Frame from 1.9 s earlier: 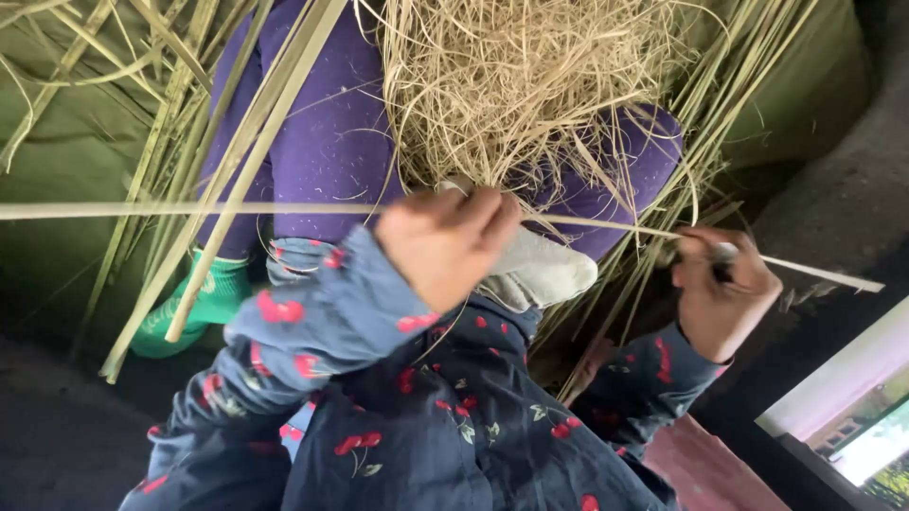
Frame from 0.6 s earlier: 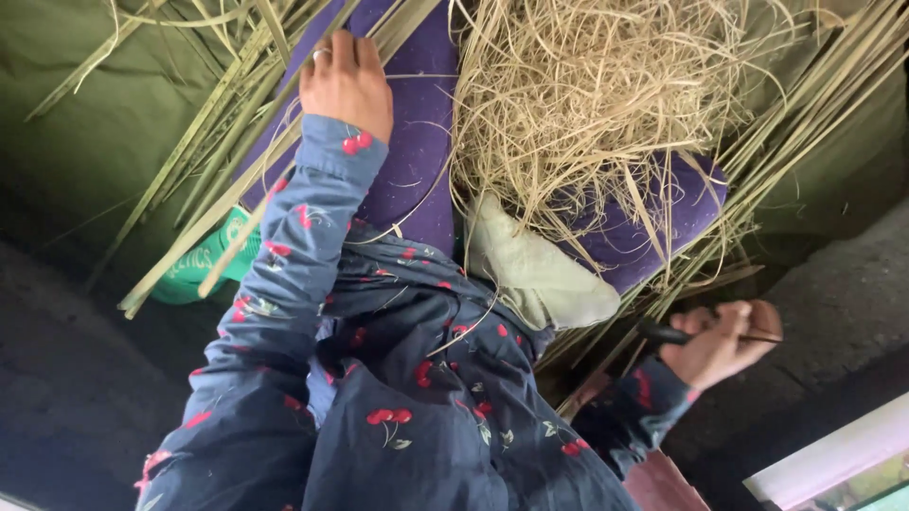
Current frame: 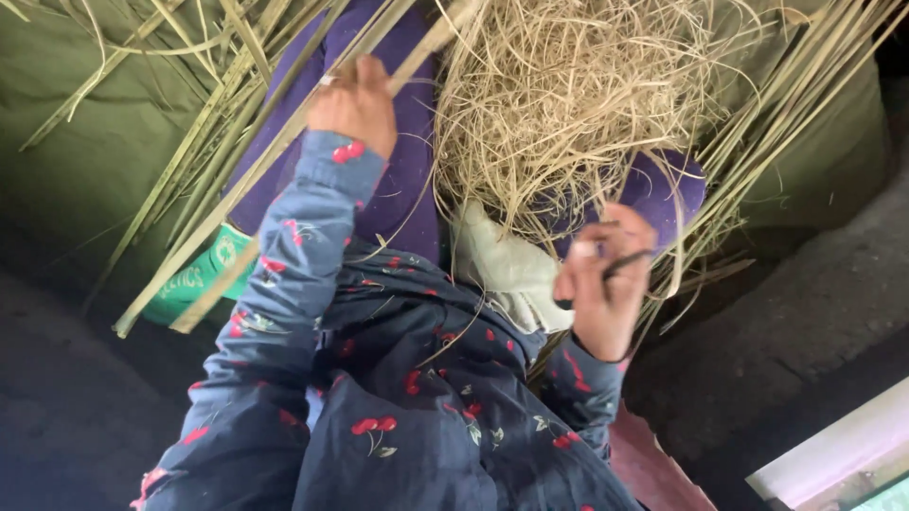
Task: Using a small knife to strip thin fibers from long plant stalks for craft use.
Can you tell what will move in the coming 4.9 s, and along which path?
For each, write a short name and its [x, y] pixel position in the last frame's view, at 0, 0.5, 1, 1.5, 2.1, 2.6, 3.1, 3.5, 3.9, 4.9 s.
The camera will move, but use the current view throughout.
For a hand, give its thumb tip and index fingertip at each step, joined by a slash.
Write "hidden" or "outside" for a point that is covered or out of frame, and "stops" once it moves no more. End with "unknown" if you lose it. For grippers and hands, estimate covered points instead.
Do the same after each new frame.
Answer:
small knife with curved black handle: [608, 273] [465, 248] [454, 216] [523, 167] [552, 170] [599, 175] [642, 177] [661, 212] [673, 163] [710, 132]
long flat tan plant stalk: [376, 97] [365, 116] [430, 160] [503, 141] [536, 145] [641, 121] [685, 89] [666, 103] [393, 277] [420, 290]
left hand: [367, 74]/[365, 81] [330, 172]/[299, 118] [372, 248]/[379, 229] [468, 203]/[473, 202] [474, 222]/[488, 219] [507, 228]/[509, 212] [523, 221]/[534, 187] [585, 280]/[570, 148] [596, 316]/[603, 294] [532, 231]/[547, 190]
right hand: [577, 248]/[607, 211] [453, 212]/[439, 193] [445, 218]/[432, 204] [500, 174]/[496, 142] [525, 178]/[533, 140] [568, 174]/[602, 125] [611, 160]/[615, 135] [635, 182]/[637, 178] [667, 154]/[662, 146] [694, 112]/[687, 121]

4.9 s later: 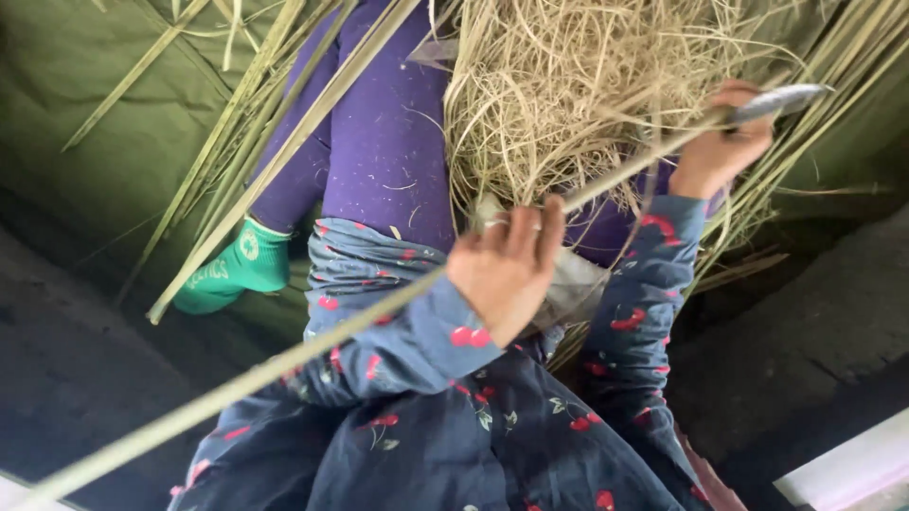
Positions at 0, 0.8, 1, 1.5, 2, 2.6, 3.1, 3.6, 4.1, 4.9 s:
small knife with curved black handle: [741, 114] [671, 163] [677, 157] [668, 174] [634, 151] [627, 171] [638, 169] [650, 154] [663, 143] [657, 122]
long flat tan plant stalk: [419, 288] [369, 267] [378, 261] [375, 244] [378, 243] [388, 250] [400, 260] [521, 232] [580, 237] [602, 218]
left hand: [533, 227]/[547, 185] [456, 226]/[464, 205] [438, 239]/[447, 221] [427, 219]/[431, 204] [431, 217]/[435, 202] [447, 227]/[449, 210] [469, 241]/[470, 227] [490, 254]/[504, 267] [495, 311]/[494, 339] [526, 293]/[539, 323]
right hand: [724, 92]/[715, 102] [674, 138]/[678, 122] [653, 136]/[668, 110] [638, 144]/[650, 123] [635, 143]/[645, 129] [663, 129]/[646, 126] [671, 141]/[646, 148] [671, 142]/[660, 140] [705, 120]/[683, 137] [711, 105]/[681, 123]

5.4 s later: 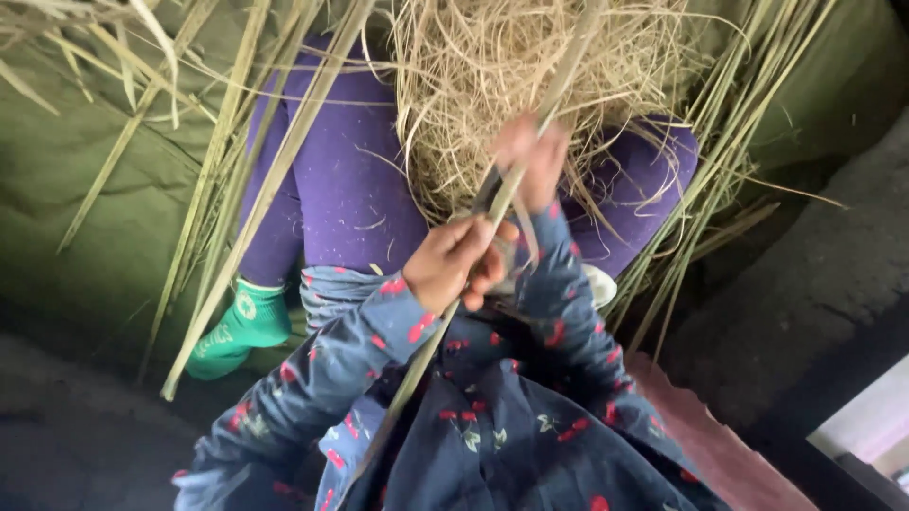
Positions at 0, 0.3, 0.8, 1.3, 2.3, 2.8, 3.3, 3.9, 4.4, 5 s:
small knife with curved black handle: [497, 173] [523, 129] [472, 203] [449, 249] [441, 278] [441, 280] [451, 252] [293, 352] [374, 411] [447, 219]
long flat tan plant stalk: [504, 199] [502, 204] [494, 195] [497, 169] [492, 170] [502, 140] [470, 141] [493, 157] [464, 168] [424, 179]
narrow split plant strip: hidden hidden hidden hidden [523, 187] [527, 150] [529, 166] [346, 169] [332, 193] [332, 193]
left hand: [486, 222]/[507, 239] [448, 309]/[461, 333] [452, 271]/[474, 298] [444, 284]/[458, 306] [361, 243]/[373, 266] [431, 269]/[430, 309] [406, 264]/[419, 263] [430, 267]/[425, 258] [406, 289]/[400, 271] [352, 302]/[349, 269]
right hand: [539, 133]/[527, 146] [554, 92]/[551, 105] [508, 161]/[499, 174] [467, 227]/[467, 231] [445, 260]/[454, 300] [462, 239]/[433, 293] [467, 232]/[444, 260] [264, 302]/[272, 319] [317, 320]/[338, 338] [416, 161]/[417, 163]

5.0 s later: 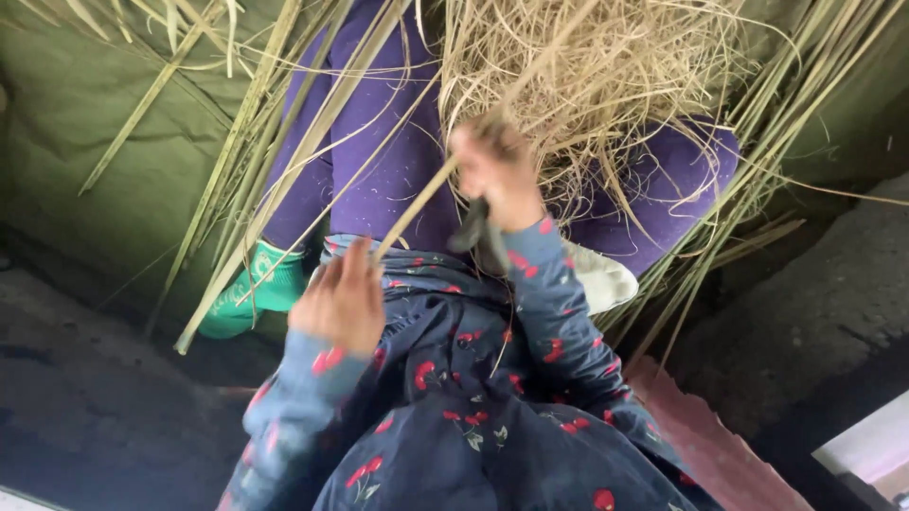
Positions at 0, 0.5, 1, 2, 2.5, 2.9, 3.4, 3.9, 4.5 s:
small knife with curved black handle: [480, 199] [611, 152] [530, 200] [488, 218] [522, 209] [508, 199] [591, 154] [479, 209] [580, 156]
long flat tan plant stalk: [462, 153] [489, 166] [479, 140] [495, 148] [523, 168] [513, 172] [477, 215] [489, 179] [484, 209]
left hand: [372, 273]/[373, 238] [387, 235]/[392, 234] [460, 166]/[464, 170] [453, 191]/[459, 185] [494, 190]/[491, 195] [492, 202]/[492, 199] [417, 266]/[423, 257] [461, 200]/[453, 209] [425, 258]/[421, 259]
right hand: [456, 134]/[456, 137] [640, 71]/[630, 86] [530, 188]/[508, 183] [533, 169]/[513, 184] [526, 190]/[515, 158] [522, 190]/[515, 168] [592, 159]/[598, 128] [483, 199]/[476, 170] [586, 169]/[585, 125]

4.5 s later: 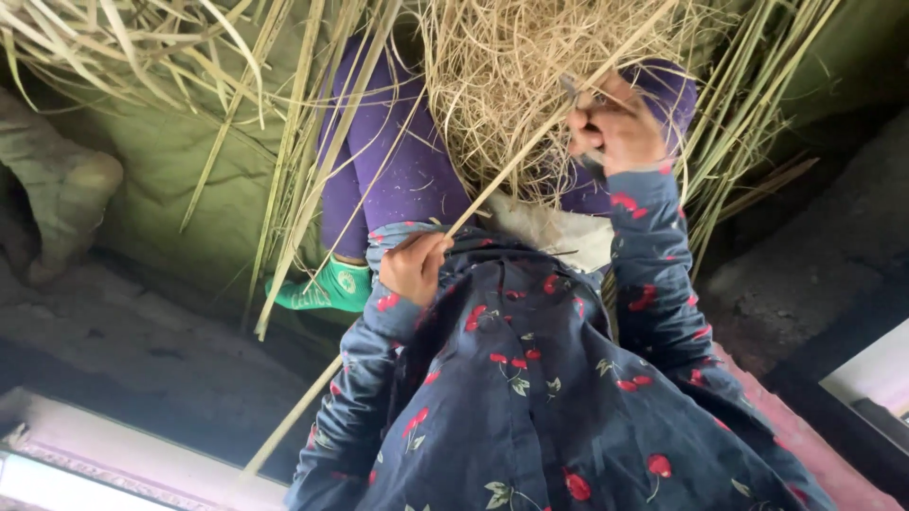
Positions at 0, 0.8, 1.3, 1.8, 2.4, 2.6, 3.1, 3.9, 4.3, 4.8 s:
small knife with curved black handle: [582, 106] [614, 131] [641, 78] [650, 93] [510, 170] [503, 175] [591, 110] [555, 134] [516, 183] [583, 137]
long flat tan plant stalk: [497, 182] [501, 184] [496, 133] [498, 190] [519, 140] [511, 152] [498, 182] [486, 190] [522, 161] [516, 194]
left hand: [452, 239]/[450, 241] [461, 224]/[467, 224] [473, 165]/[480, 150] [457, 229]/[466, 222] [493, 170]/[490, 173] [492, 177]/[492, 185] [469, 210]/[489, 199] [433, 236]/[450, 233] [483, 196]/[488, 198] [454, 251]/[465, 250]
right hand: [592, 118]/[578, 74] [641, 73]/[641, 60] [607, 84]/[659, 28] [673, 43]/[684, 26] [516, 171]/[504, 156] [508, 177]/[493, 153] [609, 118]/[613, 67] [554, 135]/[543, 126] [521, 184]/[510, 165] [588, 145]/[581, 122]

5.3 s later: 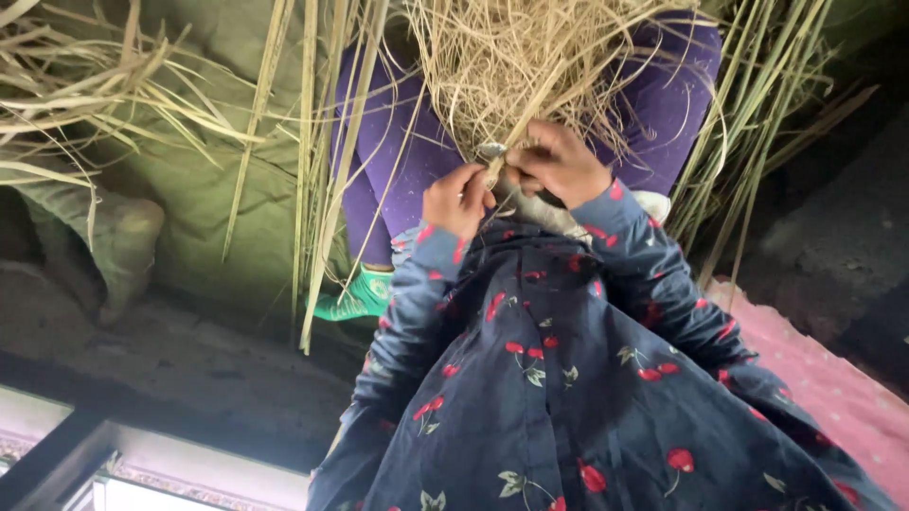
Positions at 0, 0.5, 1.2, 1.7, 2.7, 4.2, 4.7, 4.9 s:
small knife with curved black handle: [506, 156] [648, 66] [529, 123] [495, 171] [537, 136] [682, 70] [523, 185] [549, 166]
long flat tan plant stalk: [514, 139] [462, 168] [508, 133] [517, 126] [527, 134] [542, 134] [544, 123] [545, 131]
left hand: [480, 179]/[490, 178] [420, 234]/[432, 227] [484, 177]/[493, 170] [486, 177]/[486, 173] [485, 208]/[490, 213] [471, 238]/[477, 249] [492, 201]/[501, 213] [498, 208]/[504, 220]
right hand: [512, 164]/[510, 157] [655, 30]/[672, 6] [534, 115]/[523, 120] [500, 164]/[487, 148] [539, 125]/[532, 116] [687, 17]/[689, 12] [529, 173]/[505, 166] [548, 154]/[530, 144]

